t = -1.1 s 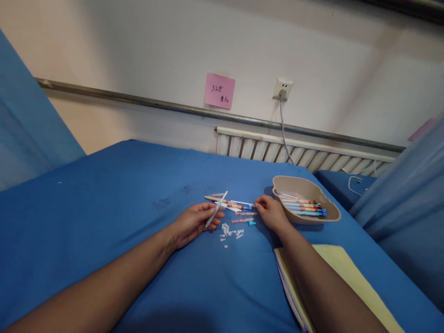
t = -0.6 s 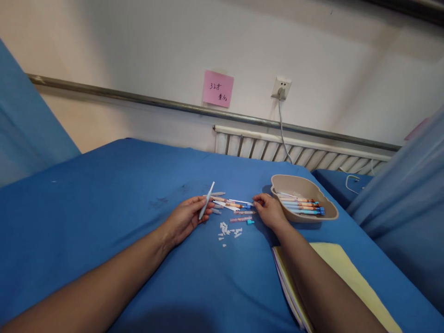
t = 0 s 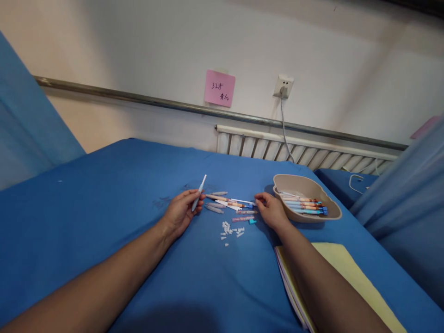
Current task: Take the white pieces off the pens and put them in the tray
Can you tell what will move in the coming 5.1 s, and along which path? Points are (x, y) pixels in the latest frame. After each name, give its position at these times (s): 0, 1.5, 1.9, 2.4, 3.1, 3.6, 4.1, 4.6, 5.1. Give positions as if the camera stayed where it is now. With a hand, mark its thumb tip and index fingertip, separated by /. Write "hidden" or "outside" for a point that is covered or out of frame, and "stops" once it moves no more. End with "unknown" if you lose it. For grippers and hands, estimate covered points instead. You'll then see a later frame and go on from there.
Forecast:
light blue pen body: (198, 194) (222, 209) (221, 209) (218, 215) (221, 211) (216, 216) (222, 217) stops
blue pen barrel: (248, 205) (249, 201) (246, 203) (240, 210) (240, 207) (234, 213) stops
left hand: (201, 195)/(202, 193) (222, 215)/(223, 213) (222, 215)/(223, 212) (222, 219)/(226, 218) (221, 215)/(223, 215) (222, 219)/(226, 218) (223, 219)/(225, 220) (223, 212)/(220, 215) (223, 214)/(221, 210)
right hand: (257, 201)/(254, 198) (249, 203)/(247, 192) (246, 203)/(244, 202) (241, 210)/(237, 209) (243, 206)/(240, 206) (238, 213)/(234, 212) stops

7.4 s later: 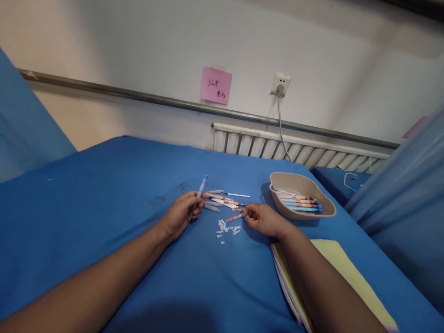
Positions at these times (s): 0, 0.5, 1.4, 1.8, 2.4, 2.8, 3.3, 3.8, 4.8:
light blue pen body: (196, 201) (203, 200) (207, 201) (211, 207) (212, 213) (208, 208) (208, 208) stops
blue pen barrel: (203, 184) (209, 188) (214, 191) (219, 198) (220, 202) (216, 196) stops
teal pen topper: (245, 221) (242, 224) (236, 235) (236, 221) (229, 219) (229, 217) (230, 212) (228, 214) (221, 218)
left hand: (203, 201)/(207, 198) (211, 205)/(210, 204) (215, 208)/(214, 208) (219, 213)/(218, 216) (223, 215)/(219, 225) (219, 208)/(217, 218) (220, 210)/(219, 215) (219, 206)/(220, 213) (219, 205)/(219, 211)
right hand: (248, 221)/(244, 219) (243, 228)/(241, 227) (237, 240)/(233, 239) (232, 227)/(232, 226) (227, 224)/(225, 221) (227, 221)/(225, 216) (228, 216)/(229, 212) (235, 206)/(235, 207) (225, 215)/(226, 217)

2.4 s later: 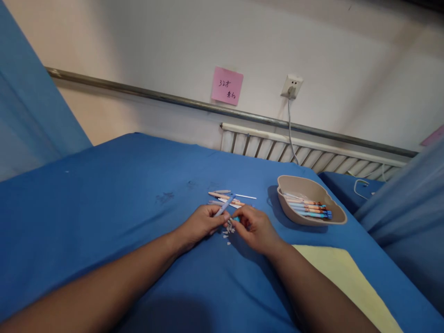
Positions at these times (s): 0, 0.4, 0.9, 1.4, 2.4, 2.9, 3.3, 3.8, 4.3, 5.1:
blue pen barrel: (228, 202) (225, 195) (224, 196) (224, 194) (225, 193) (228, 198) (226, 197) (229, 199) (220, 197) (221, 199)
left hand: (232, 215)/(227, 225) (228, 208)/(225, 218) (229, 210)/(227, 214) (228, 205)/(227, 213) (228, 205)/(227, 211) (232, 214)/(228, 214) (230, 212)/(228, 214) (230, 213)/(230, 212) (229, 206)/(226, 208) (232, 215)/(227, 215)
right hand: (235, 224)/(233, 221) (235, 221)/(233, 216) (236, 216)/(237, 212) (243, 206)/(243, 208) (234, 215)/(234, 217) (239, 210)/(240, 212) (238, 211)/(239, 213) (236, 213)/(237, 213) (237, 212)/(238, 213) (233, 212)/(235, 216)

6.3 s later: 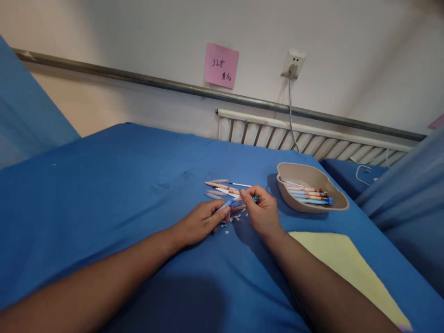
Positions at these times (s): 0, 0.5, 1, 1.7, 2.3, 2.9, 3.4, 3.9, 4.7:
teal pen topper: (255, 199) (253, 202) (252, 201) (251, 200) (244, 196) (245, 196) (242, 197) (239, 200) (238, 194)
left hand: (230, 209)/(230, 220) (230, 211)/(227, 223) (230, 209)/(229, 219) (228, 204)/(224, 215) (226, 203)/(223, 214) (226, 203)/(223, 214) (229, 207)/(223, 218) (230, 208)/(225, 220) (224, 202)/(227, 211)
right hand: (244, 192)/(244, 200) (239, 198)/(240, 205) (239, 198)/(241, 206) (255, 185)/(239, 193) (239, 197)/(238, 191) (246, 187)/(241, 194) (245, 188)/(238, 195) (241, 192)/(234, 200) (252, 186)/(230, 197)

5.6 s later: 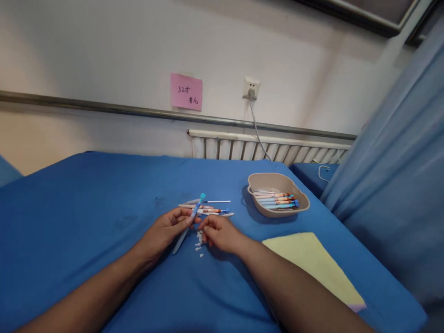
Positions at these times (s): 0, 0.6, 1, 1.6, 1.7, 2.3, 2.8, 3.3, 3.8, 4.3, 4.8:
light blue pen body: (184, 235) (278, 175) (276, 187) (278, 190) (277, 190) (271, 200) stops
blue pen barrel: (196, 209) (288, 170) (285, 185) (284, 190) (285, 190) (283, 198) stops
teal pen topper: (203, 197) (297, 164) (293, 183) (292, 188) (292, 189) (291, 197) stops
orange patterned pen barrel: (214, 211) (214, 211) (214, 211) (214, 211) (214, 211) (214, 211) (210, 214) (206, 222) (202, 224) (198, 233) (198, 233)
left hand: (196, 218)/(195, 217) (282, 179)/(278, 178) (277, 189)/(277, 187) (276, 194)/(276, 191) (276, 192)/(277, 190) (179, 206)/(180, 206) (182, 214)/(187, 210) (187, 218)/(194, 214) (200, 232)/(207, 221) (202, 233)/(202, 234) (197, 227)/(201, 226)

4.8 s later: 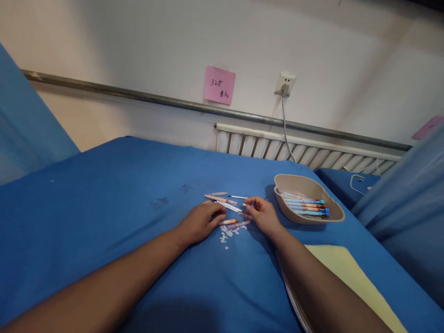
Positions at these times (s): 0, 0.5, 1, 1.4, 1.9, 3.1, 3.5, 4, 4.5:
peach pen body: (215, 198) (218, 202) (217, 207) (213, 209) (203, 195) (212, 208) (212, 205) (209, 197) (205, 204)
left hand: (225, 216)/(228, 216) (215, 207)/(218, 205) (213, 208)/(216, 207) (213, 211)/(211, 213) (209, 203)/(206, 202) (216, 220)/(216, 213) (218, 215)/(214, 210) (212, 194)/(215, 201) (212, 199)/(209, 202)
right hand: (245, 206)/(244, 204) (246, 207)/(244, 205) (246, 205)/(242, 198) (252, 208)/(250, 205) (256, 209)/(253, 205) (259, 192)/(259, 198) (258, 192)/(258, 199) (257, 191)/(257, 201) (256, 192)/(256, 203)

